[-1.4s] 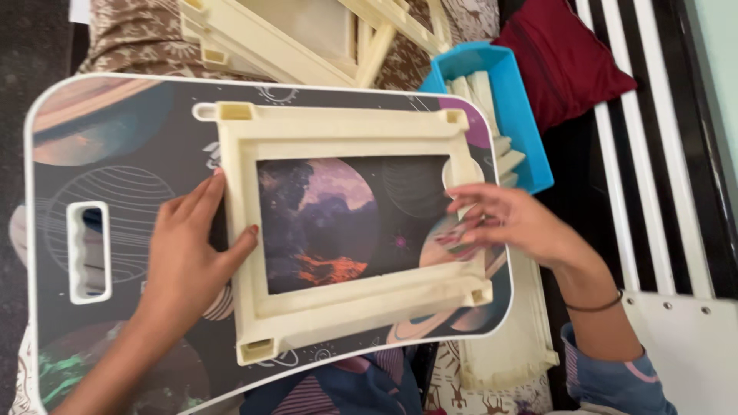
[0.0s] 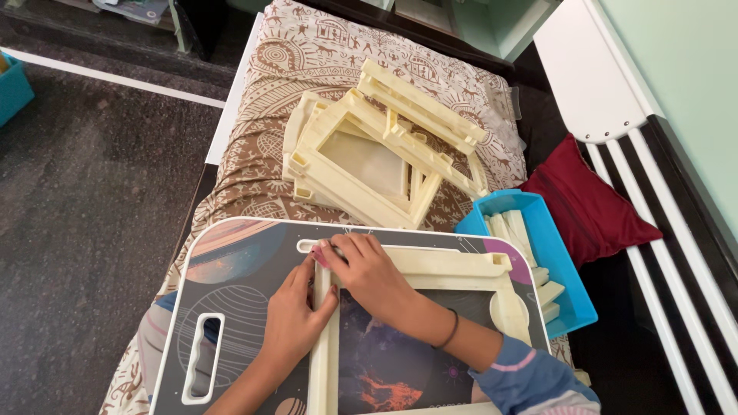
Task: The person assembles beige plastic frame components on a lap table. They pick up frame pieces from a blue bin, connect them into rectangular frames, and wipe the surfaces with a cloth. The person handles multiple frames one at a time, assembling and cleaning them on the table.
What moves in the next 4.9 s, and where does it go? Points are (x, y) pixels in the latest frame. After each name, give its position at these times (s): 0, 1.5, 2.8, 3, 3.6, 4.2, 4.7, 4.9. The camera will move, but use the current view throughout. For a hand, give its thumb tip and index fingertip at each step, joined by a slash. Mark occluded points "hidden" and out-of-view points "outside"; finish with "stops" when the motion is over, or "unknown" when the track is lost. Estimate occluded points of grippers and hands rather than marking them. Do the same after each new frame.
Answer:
beige rectangular plastic frame: (415, 340) (406, 347) (412, 364) (396, 361) (409, 353) (404, 356) (405, 348) (397, 339)
pink and grey checked cloth: (322, 252) (354, 218) (490, 277) (484, 279) (362, 287) (318, 327) outside (364, 413)
left hand: (334, 290)/(312, 252) (327, 287)/(305, 247) (326, 270)/(321, 252) (319, 269)/(320, 252) (317, 261)/(328, 254) (328, 263)/(323, 255) (342, 285)/(327, 255) (328, 290)/(318, 260)
right hand: (340, 270)/(325, 243) (364, 233)/(354, 218) (491, 283)/(489, 268) (491, 289)/(487, 276) (370, 298)/(356, 289) (333, 342)/(324, 339) outside outside

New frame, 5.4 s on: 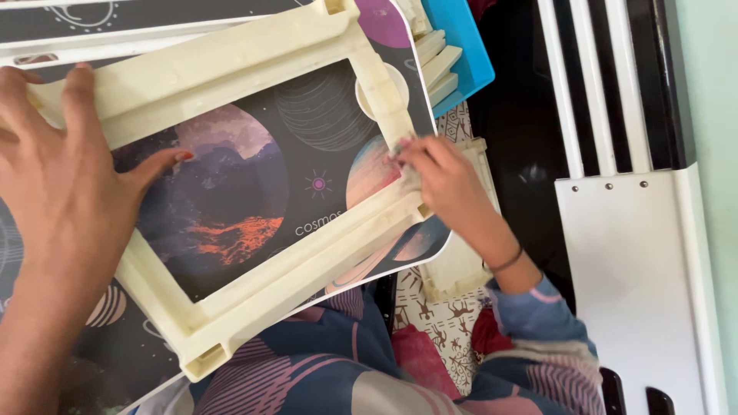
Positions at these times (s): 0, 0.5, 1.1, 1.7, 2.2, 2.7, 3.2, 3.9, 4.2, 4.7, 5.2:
beige rectangular plastic frame: (254, 179) (261, 200) (262, 198) (268, 198) (283, 217) (305, 228) (268, 245) (290, 206) (303, 214) (295, 241) (303, 169)
pink and grey checked cloth: (401, 153) (377, 9) (365, 5) (344, 1) (316, 40) (101, 112) outside (73, 260) (105, 306) (156, 380) (160, 384)
left hand: (176, 157)/(75, 88) (170, 160)/(84, 83) (159, 150)/(81, 81) (159, 152)/(82, 74) (185, 157)/(75, 70) (164, 155)/(44, 77) (247, 408)/(130, 372) (188, 359)/(21, 383) (215, 383)/(130, 358) (138, 311)/(122, 270) (269, 201)/(255, 153)
right hand: (419, 163)/(404, 153) (389, 14)/outside (383, 47)/(353, 30) (371, 24)/(358, 18) (326, 53)/(316, 41) (118, 111)/(89, 85) (37, 132)/outside (187, 398)/(145, 394) outside (192, 406)/(159, 390) (201, 411)/(183, 398)

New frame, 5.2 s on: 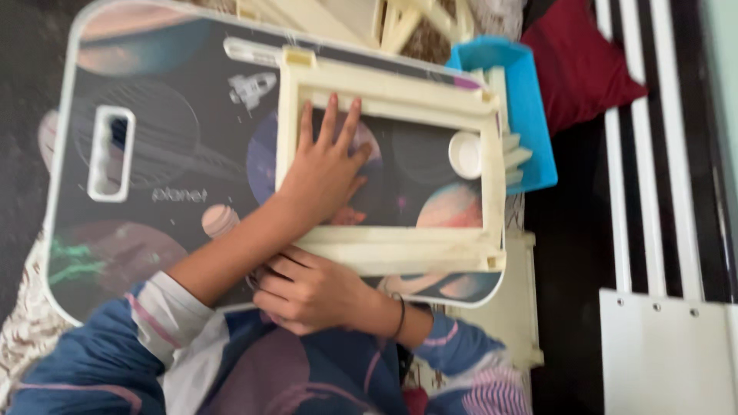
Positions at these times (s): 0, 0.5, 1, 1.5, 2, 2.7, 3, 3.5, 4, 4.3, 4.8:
beige rectangular plastic frame: (394, 167) (390, 163) (398, 162) (400, 166) (404, 183) (403, 184) (400, 185) (394, 182) (385, 179) (370, 163) (373, 157)
pink and grey checked cloth: (258, 277) (345, 288) (309, 259) (309, 266) (333, 238) (490, 263) (481, 261) (313, 268) (382, 270) (482, 255) (489, 234)
left hand: (362, 184)/(366, 147) (351, 151)/(357, 137) (322, 142)/(330, 109) (324, 147)/(334, 114) (320, 140)/(301, 90) (316, 143)/(312, 104) (313, 143)/(307, 103) (306, 138)/(302, 102) (293, 138)/(307, 118) (285, 135)/(298, 118) (292, 127)/(300, 104)
right hand: (277, 311)/(270, 293) (346, 290)/(341, 284) (321, 279)/(302, 260) (328, 262)/(316, 252) (343, 268)/(324, 244) (486, 273)/(495, 251) (473, 273)/(486, 247) (316, 281)/(311, 252) (386, 297)/(373, 282) (493, 275)/(486, 249) (486, 252)/(489, 230)

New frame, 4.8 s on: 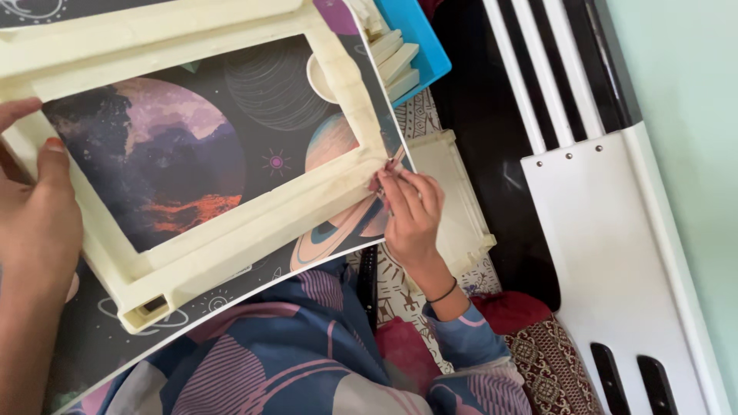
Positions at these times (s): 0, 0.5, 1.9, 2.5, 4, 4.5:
beige rectangular plastic frame: (205, 138) (204, 149) (176, 181) (178, 177) (179, 198) (188, 195)
pink and grey checked cloth: (386, 175) (384, 176) (310, 203) (351, 101) (255, 34) (254, 26)
left hand: (55, 144)/(43, 109) (34, 162)/(11, 126) (0, 192)/outside outside outside (3, 190)/outside
right hand: (392, 196)/(383, 172) (388, 180)/(373, 157) (323, 223)/(304, 200) (362, 108)/(343, 78) (275, 43)/(252, 24) (267, 33)/(254, 13)

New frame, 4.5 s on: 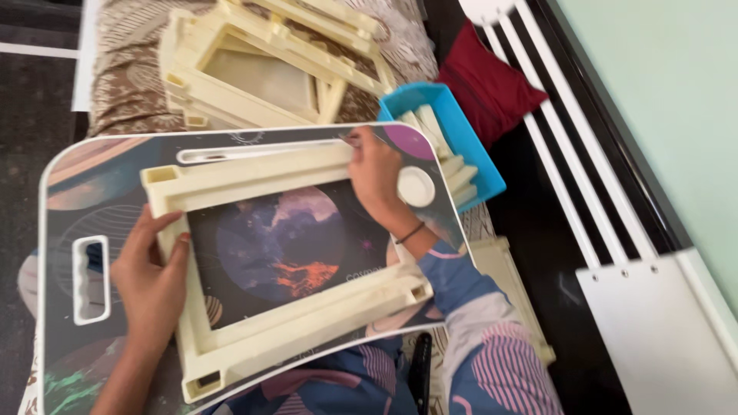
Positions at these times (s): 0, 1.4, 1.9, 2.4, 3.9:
beige rectangular plastic frame: (286, 254) (491, 313) (464, 303) (486, 256) (486, 256)
pink and grey checked cloth: (352, 142) (572, 370) (515, 358) (520, 261) (297, 39)
beige rectangular plastic frame: (329, 35) hidden hidden hidden (310, 31)
right hand: (359, 146)/(354, 134) (572, 374)/(571, 364) (528, 357)/(523, 356) (528, 260)/(528, 249) (306, 36)/(305, 33)

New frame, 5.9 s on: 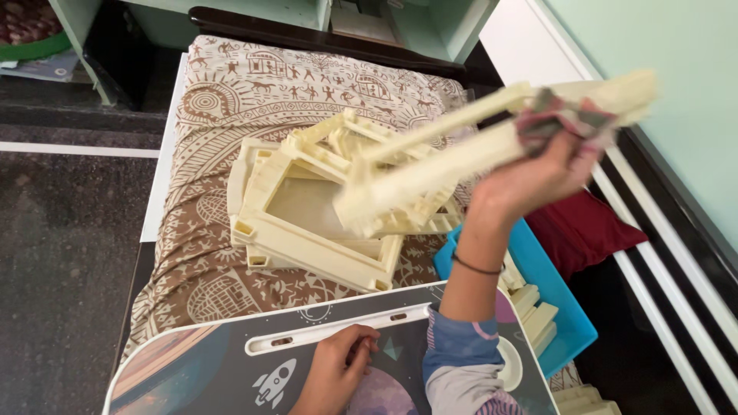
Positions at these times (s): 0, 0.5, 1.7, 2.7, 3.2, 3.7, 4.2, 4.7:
pink and grey checked cloth: (559, 124) (717, 276) outside (411, 353) (396, 306) (325, 341) (232, 353) (248, 367)
beige rectangular plastic frame: (484, 150) (625, 222) outside outside outside outside stops
left hand: (366, 343)/(375, 337) (341, 313)/(369, 311) (250, 388)/(235, 353) (262, 368)/(248, 329) (259, 371)/(246, 332) (261, 369)/(254, 330) (278, 385)/(213, 316) (268, 381)/(218, 315)
right hand: (570, 128)/(584, 106) outside outside (414, 365)/(413, 330) (420, 312)/(401, 286) (352, 357)/(333, 326) (262, 360)/(236, 334) (281, 370)/(245, 349)

